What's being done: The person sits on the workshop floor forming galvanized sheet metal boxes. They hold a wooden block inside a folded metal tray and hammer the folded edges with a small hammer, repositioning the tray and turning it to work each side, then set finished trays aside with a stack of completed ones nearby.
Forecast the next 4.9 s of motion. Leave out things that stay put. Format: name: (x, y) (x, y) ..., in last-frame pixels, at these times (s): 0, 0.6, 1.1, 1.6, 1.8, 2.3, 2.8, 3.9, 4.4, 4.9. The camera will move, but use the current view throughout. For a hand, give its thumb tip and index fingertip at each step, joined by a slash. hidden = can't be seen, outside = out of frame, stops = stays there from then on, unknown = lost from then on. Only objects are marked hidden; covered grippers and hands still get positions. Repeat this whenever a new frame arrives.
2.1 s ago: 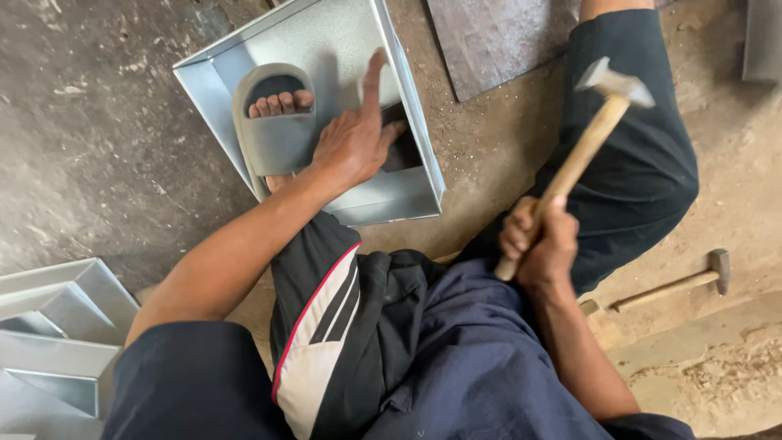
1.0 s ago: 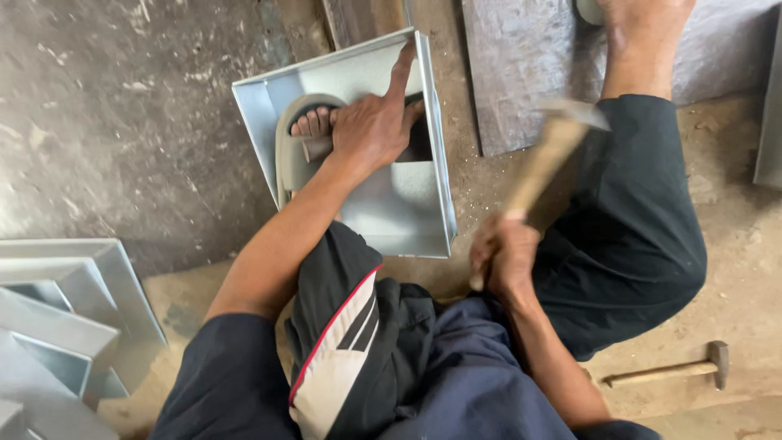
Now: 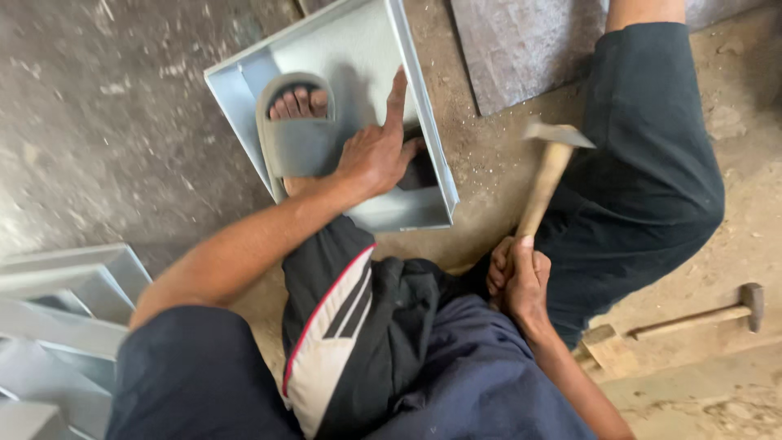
galvanized sheet metal tray: (342, 116) (345, 108) (343, 108) (341, 108) (336, 109) (334, 119) (338, 123) (339, 118) (333, 110) (323, 92)
small wooden-handled hammer: (538, 202) (485, 206) (483, 196) (478, 187) (498, 182) (498, 162) (508, 146) (461, 128) (487, 121) (500, 109)
small dark backing block: (417, 161) (418, 157) (415, 149) (407, 139) (405, 132) (394, 120) (391, 107) (381, 92) (393, 147) (381, 120)
left hand: (417, 143)/(392, 66) (417, 136)/(390, 60) (415, 123)/(385, 48) (405, 108)/(375, 35) (400, 102)/(369, 29) (387, 83)/(355, 12) (382, 66)/(351, 12) (375, 51)/(359, 14) (391, 126)/(365, 56) (387, 92)/(361, 22)
right hand: (516, 237)/(501, 269) (505, 235)/(491, 265) (503, 224)/(491, 255) (496, 213)/(486, 244) (488, 207)/(477, 241) (483, 192)/(474, 227) (483, 183)/(474, 216) (476, 153)/(463, 186) (454, 177)/(483, 151) (412, 165)/(417, 119)

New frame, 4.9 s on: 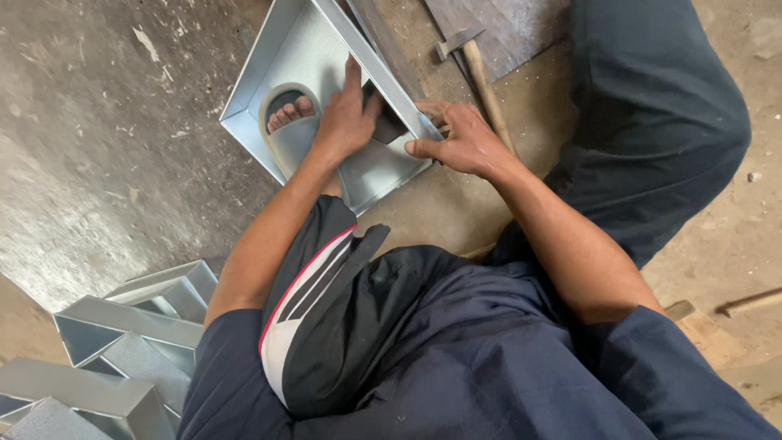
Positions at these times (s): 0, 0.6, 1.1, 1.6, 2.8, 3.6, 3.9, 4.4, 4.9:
galvanized sheet metal tray: (328, 104) (331, 99) (337, 108) (341, 104) stops
small wooden-handled hammer: (481, 88) (481, 88) (496, 114) (535, 179) (519, 192) (521, 172) (544, 150) stops
small dark backing block: (386, 120) (401, 142) (410, 147) (410, 147) (416, 153) (418, 155) (420, 160) stops
left hand: (385, 94)/(352, 40) (410, 126)/(365, 73) (415, 132)/(377, 78) (418, 139)/(380, 76) (420, 138)/(386, 82) stops
right hand: (412, 150)/(414, 110) (433, 130)/(438, 94) (490, 131)/(510, 152) (547, 186)/(543, 227) (534, 214)/(533, 240) (531, 187)/(529, 221) (536, 186)/(530, 221) (536, 180)/(529, 217) (546, 178)/(537, 214)

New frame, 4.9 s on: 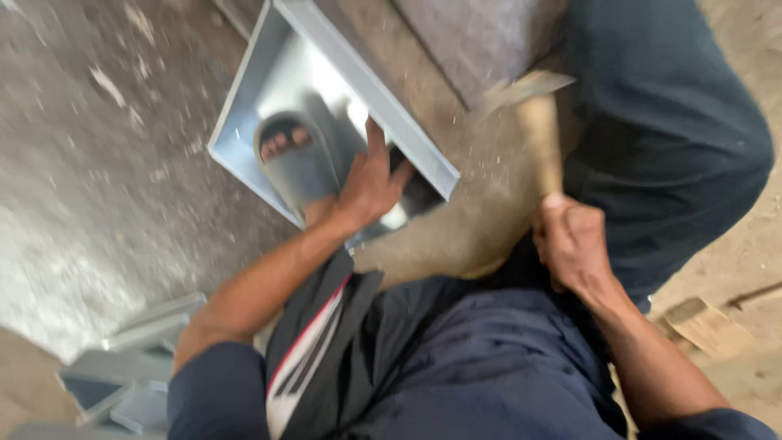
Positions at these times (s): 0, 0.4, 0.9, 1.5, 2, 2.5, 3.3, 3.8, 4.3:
small wooden-handled hammer: (547, 169) (517, 220) (518, 225) (537, 218) (511, 254) (537, 237) (541, 227) (539, 109) (493, 66)
small dark backing block: (413, 183) (412, 182) (413, 182) (418, 174) (412, 166) (413, 166) (402, 164) (241, 243) hidden
left hand: (412, 158)/(369, 105) (411, 161)/(371, 104) (411, 161)/(372, 108) (423, 155)/(382, 93) (426, 161)/(375, 93) (429, 165)/(377, 94) (410, 155)/(363, 87) (226, 213)/(261, 204) (213, 263)/(199, 244)
right hand: (545, 195)/(538, 232) (538, 227)/(543, 264) (539, 234)/(542, 272) (541, 231)/(546, 267) (503, 253)/(483, 284) (522, 246)/(502, 284) (538, 235)/(541, 275) (515, 130)/(534, 155) (462, 86)/(477, 99)

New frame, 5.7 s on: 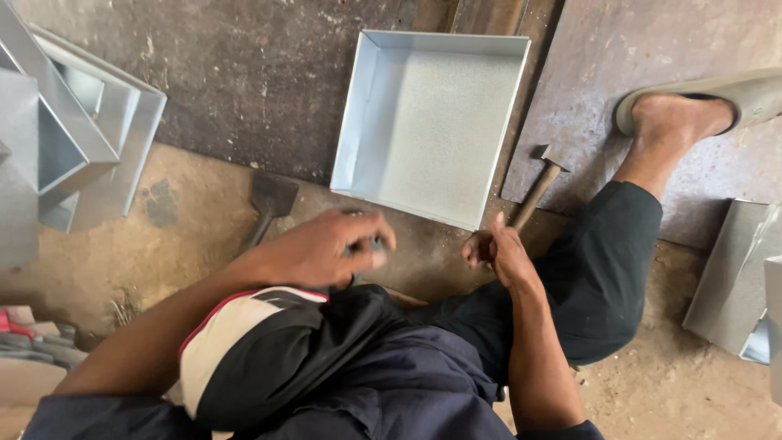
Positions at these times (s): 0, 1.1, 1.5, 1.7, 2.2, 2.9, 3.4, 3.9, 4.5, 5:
galvanized sheet metal tray: (433, 125) (440, 140) (426, 130) (392, 86) (378, 76) (375, 69) (379, 65) (368, 65) (371, 66) (370, 92)
left hand: (375, 260)/(381, 246) (439, 98)/(439, 64) (359, 143)/(357, 125) (332, 103)/(314, 73) (343, 87)/(323, 68) (342, 300)/(357, 293) (369, 265)/(359, 236) (289, 177)/(274, 171) (262, 150)/(251, 159) (388, 173)/(402, 125)
right hand: (501, 210)/(473, 250) (516, 184)/(490, 193) (472, 202)/(497, 178) (469, 168)/(501, 125) (483, 135)/(492, 132) (477, 129)/(486, 124) (481, 136)/(485, 135) (471, 149)/(491, 128) (502, 139)/(483, 140) (499, 119)/(484, 142)

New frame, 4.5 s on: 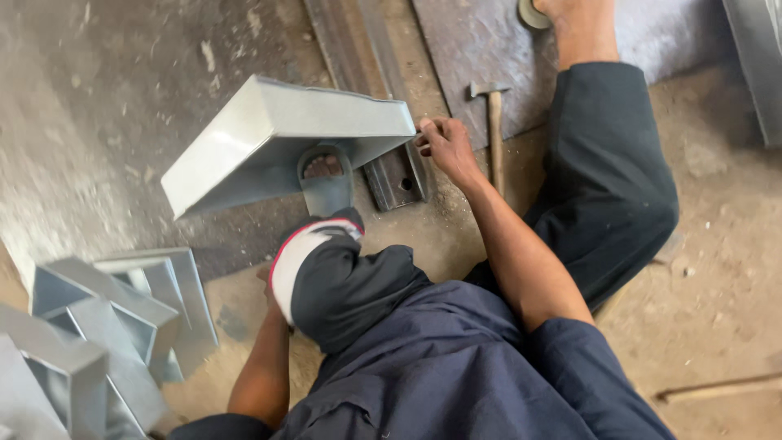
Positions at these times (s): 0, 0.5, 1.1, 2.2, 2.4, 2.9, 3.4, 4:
galvanized sheet metal tray: (283, 141) (293, 159) (305, 203) (303, 201) stops
small wooden-handled hammer: (495, 141) (495, 141) (495, 141) (512, 162) (495, 173) (489, 164) (489, 183) (518, 160)
left hand: (269, 248)/(271, 258) (349, 208)/(340, 162) (388, 198)/(376, 155) (398, 181)/(389, 143) (397, 181)/(389, 143) (393, 184)/(386, 148) (396, 176)/(389, 141) (398, 170)/(393, 138)
right hand: (421, 115)/(412, 125) (402, 103)/(408, 127) (410, 119)/(416, 138) (511, 179)/(496, 212) (512, 189)/(497, 219) (506, 181)/(498, 212) (496, 201)/(483, 231) (507, 190)/(488, 216)

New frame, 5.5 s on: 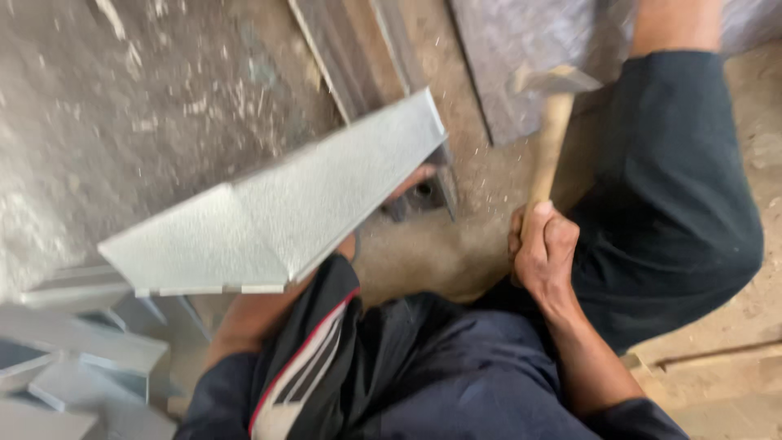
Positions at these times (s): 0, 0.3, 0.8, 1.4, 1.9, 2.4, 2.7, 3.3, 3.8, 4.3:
galvanized sheet metal tray: (279, 202) (280, 204) (271, 171) (254, 137) (338, 123) (344, 133) (352, 128) (347, 121) (342, 118) (348, 121)
small wooden-handled hammer: (546, 165) (527, 170) (523, 163) (527, 133) (527, 133) (527, 133) (527, 133) (527, 133) (527, 133) (551, 207)
small dark backing block: hidden hidden hidden (342, 287) (335, 319) (355, 260) (336, 155) (402, 154) (410, 176) (426, 178)
left hand: (410, 170)/(404, 124) (430, 167)/(418, 115) (429, 170)/(411, 113) (335, 312)/(366, 266) (327, 352)/(338, 317) (344, 299)/(330, 261) (348, 197)/(319, 120) (425, 182)/(390, 112) (422, 195)/(382, 110) (432, 181)/(395, 107)
right hand: (529, 202)/(511, 229) (507, 214)/(502, 245) (510, 183)/(512, 204) (391, 122)/(393, 85) (404, 125)/(422, 123) (403, 147)/(424, 145) (397, 158)/(419, 128) (424, 176)/(430, 131) (480, 147)/(499, 126) (540, 201)/(536, 227)

